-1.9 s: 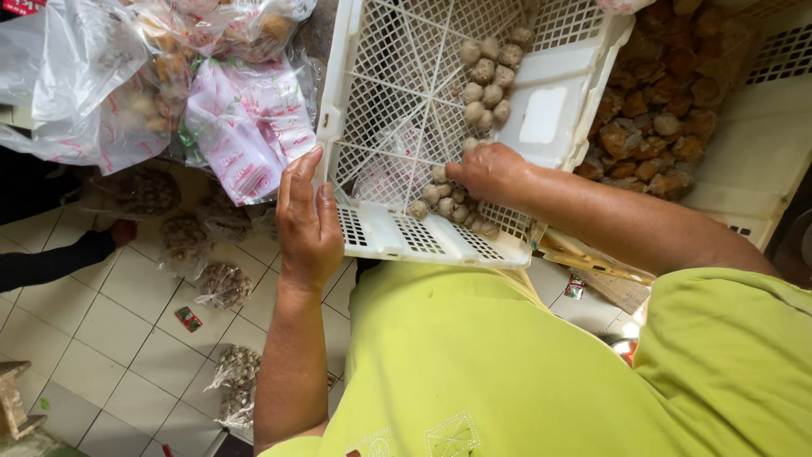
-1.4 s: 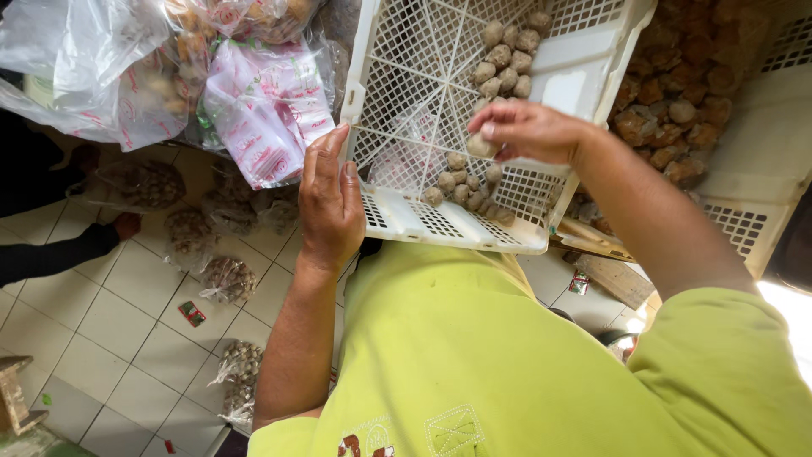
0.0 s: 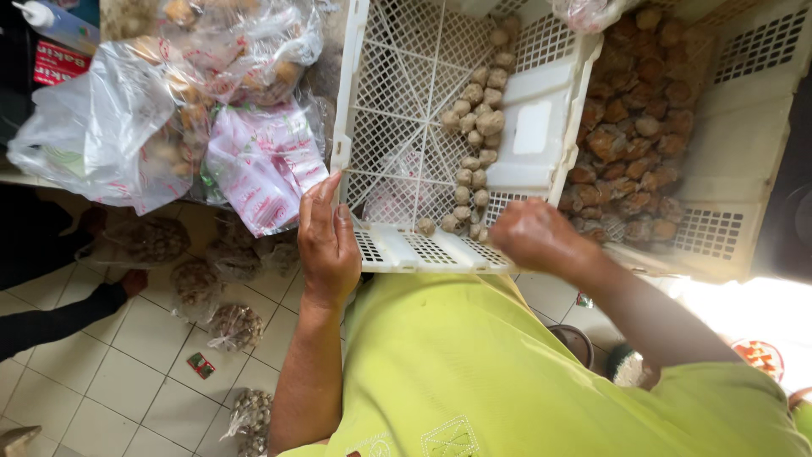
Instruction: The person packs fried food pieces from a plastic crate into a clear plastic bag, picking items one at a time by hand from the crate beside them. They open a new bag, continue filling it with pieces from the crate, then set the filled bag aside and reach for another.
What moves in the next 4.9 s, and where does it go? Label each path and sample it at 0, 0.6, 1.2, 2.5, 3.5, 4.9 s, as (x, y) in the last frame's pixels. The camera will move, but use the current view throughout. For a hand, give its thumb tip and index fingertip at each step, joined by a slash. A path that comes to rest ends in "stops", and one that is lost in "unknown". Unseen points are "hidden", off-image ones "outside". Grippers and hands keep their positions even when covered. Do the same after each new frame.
white perforated plastic crate: (454, 114) (439, 109) (431, 109) (460, 120) (464, 118) (462, 105)
left hand: (339, 206)/(337, 171) (323, 205)/(318, 175) (318, 202)/(312, 171) (349, 192)/(341, 161) (355, 194)/(342, 163) (370, 202)/(359, 175)
right hand: (508, 232)/(517, 244) (474, 138)/(465, 123) (437, 151)/(429, 146) (452, 160)/(445, 135) (452, 158)/(445, 133) (514, 201)/(528, 186)

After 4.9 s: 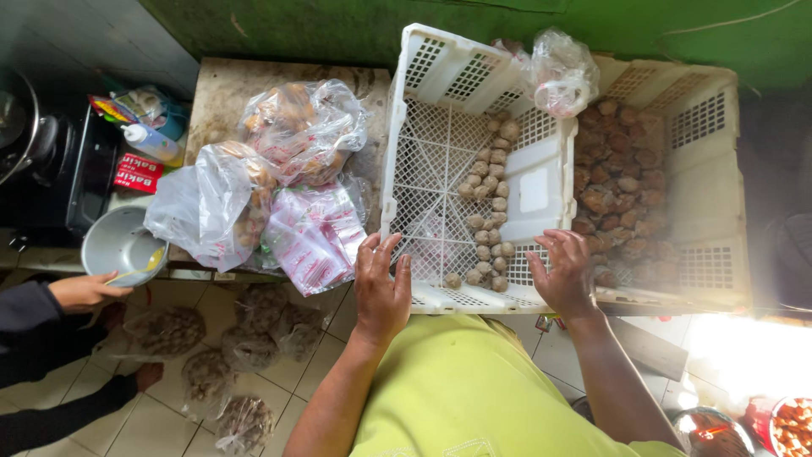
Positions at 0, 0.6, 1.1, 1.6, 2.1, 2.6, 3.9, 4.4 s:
white perforated plastic crate: (476, 175) (475, 174) (465, 177) (445, 181) (435, 181) (443, 178) (461, 179) (456, 175)
left hand: (406, 257)/(396, 235) (405, 260)/(397, 242) (396, 260)/(392, 245) (376, 267)/(369, 250) (368, 264)/(362, 251) (368, 266)/(364, 252) (396, 259)/(386, 245) (389, 260)/(383, 248)
right hand: (528, 253)/(538, 239) (527, 252)/(534, 239) (514, 264)/(519, 251) (589, 230)/(596, 221) (571, 225)/(573, 199) (620, 186)/(631, 170) (586, 193)/(585, 187) (622, 186)/(602, 185)

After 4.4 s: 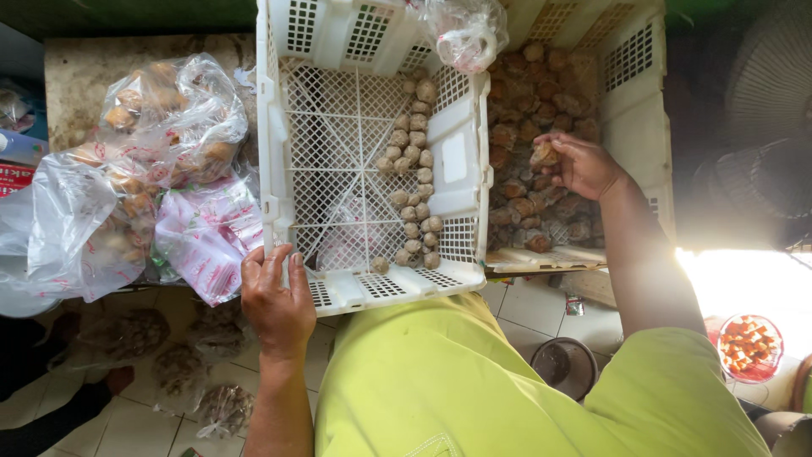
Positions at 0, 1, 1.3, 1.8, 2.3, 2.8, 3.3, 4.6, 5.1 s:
white perforated plastic crate: (370, 150) (392, 148) stops
whitish plastic bag filled with food: (82, 222) (82, 222) (82, 222) (82, 222) (82, 222) (76, 202) outside outside outside
clear handled bag of fried pieces: (175, 121) (175, 121) (205, 113) (171, 121) (181, 120) stops
golden fried food piece: (544, 154) (525, 132) (430, 156) hidden hidden hidden hidden hidden hidden
left hand: (295, 257)/(287, 245) (175, 138)/(148, 103) (183, 88)/(190, 95) (96, 44)/(109, 39) (115, 249)/outside outside outside outside (300, 232)/(248, 196)
right hand: (555, 140)/(535, 140) (525, 116)/(513, 116) (422, 148)/(413, 140) (167, 80)/(177, 62) (412, 191)/(422, 174) (438, 220)/(445, 210) (424, 215)/(429, 201) (428, 227)/(434, 219) (466, 219)/(470, 216)

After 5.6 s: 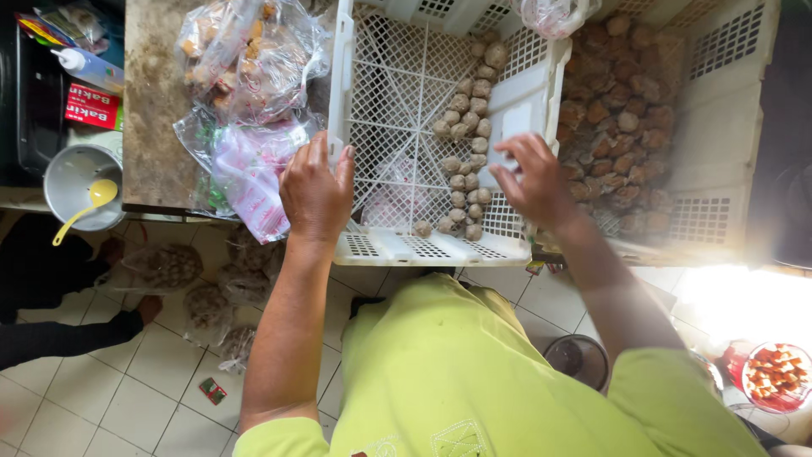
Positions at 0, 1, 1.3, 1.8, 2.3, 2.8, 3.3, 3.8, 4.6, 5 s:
pack of pink-printed plastic bags: (254, 171) (254, 171) (254, 171) (269, 169) (273, 169) (265, 175) stops
crumpled plastic bag with red print: (553, 14) (553, 14) (553, 14) (553, 14) (553, 14) outside (420, 80) (432, 104) outside outside
clear plastic bag with red print: hidden hidden hidden hidden hidden hidden outside outside (629, 247) (579, 280)
left hand: (349, 149)/(327, 136) (351, 151)/(341, 149) (347, 151)/(347, 155) (279, 183)/(268, 176) (299, 205)/(290, 195) (411, 204)/(399, 185) (404, 207)/(388, 190) (407, 205)/(388, 183) (432, 21)/outside outside
right hand: (492, 169)/(497, 152) (527, 223)/(534, 223) (527, 225)/(545, 215) (555, 217)/(570, 204) (550, 219)/(569, 210) (529, 20)/outside (446, 105)/(424, 86) outside (697, 249)/(676, 234) (639, 282)/(626, 272)

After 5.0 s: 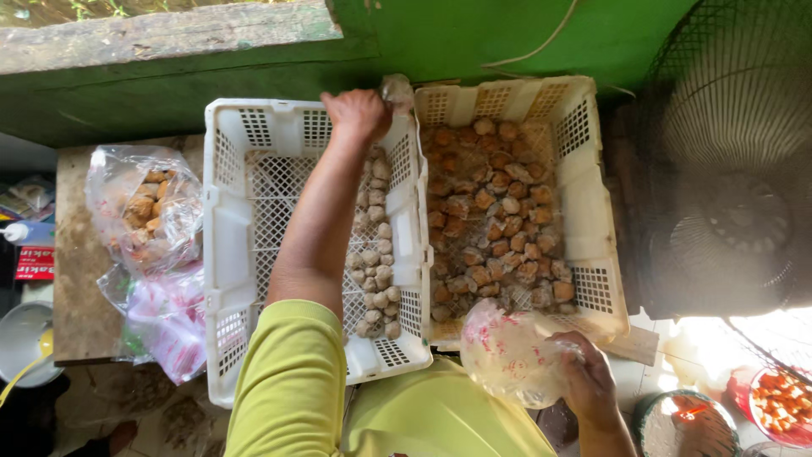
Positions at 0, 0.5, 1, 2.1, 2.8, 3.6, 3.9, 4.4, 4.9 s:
clear plastic bag with red print: (514, 355) (452, 326) (379, 302) (358, 266) (309, 319) (297, 277) (277, 271) (274, 273) (272, 276)
left hand: (383, 103)/(371, 101) (413, 291)/(416, 244) (352, 296)/(343, 271) (331, 315)/(335, 305) (341, 364)/(334, 353) (312, 350)/(294, 326) (314, 354)/(298, 329) (314, 345)/(294, 318) (312, 338)/(291, 311)
right hand: (568, 351)/(555, 341) (489, 325)/(478, 311) (432, 263)/(413, 263) (439, 259)/(434, 250) (377, 314)/(370, 306) (355, 326)/(349, 321) (492, 235)/(491, 227) (479, 221)/(468, 204) (474, 237)/(453, 212)

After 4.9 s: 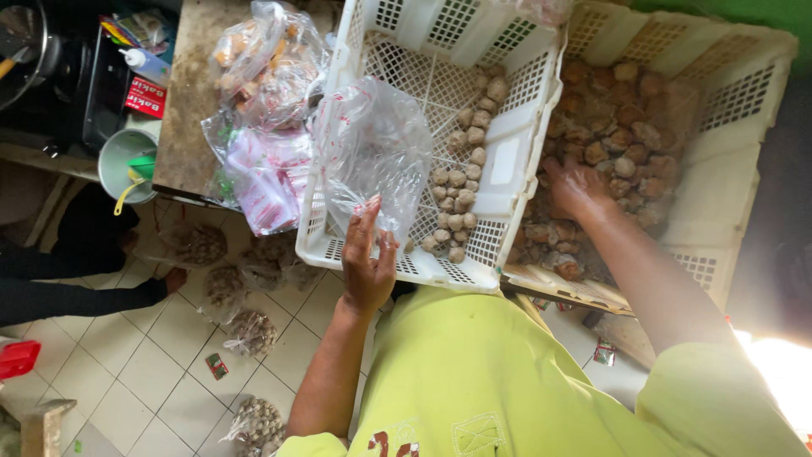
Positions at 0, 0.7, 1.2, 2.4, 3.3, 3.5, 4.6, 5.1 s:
clear plastic bag with red print: (372, 159) (385, 171) (419, 187) (410, 194) (413, 203) (409, 199) (421, 207) (420, 206)
brown fried food piece: hidden (448, 204) hidden (361, 225) (381, 233) (382, 228) (385, 241) (384, 248)
golden fried food piece: hidden hidden hidden hidden hidden (410, 219) (427, 206) (400, 203)
golden fried food piece: hidden hidden hidden hidden hidden hidden (526, 197) (427, 207)
left hand: (388, 233)/(378, 200) (399, 251)/(365, 221) (358, 227)/(326, 189) (346, 204)/(368, 200) (374, 200)/(395, 190) (366, 196)/(384, 175) (367, 210)/(385, 189) (367, 214)/(386, 191)
right hand: (560, 193)/(546, 162) (462, 205)/(432, 187) (450, 177)/(469, 152) (518, 190)/(519, 178) (408, 202)/(403, 186) (442, 243)/(433, 231) (523, 187)/(510, 180) (579, 145)/(584, 137)

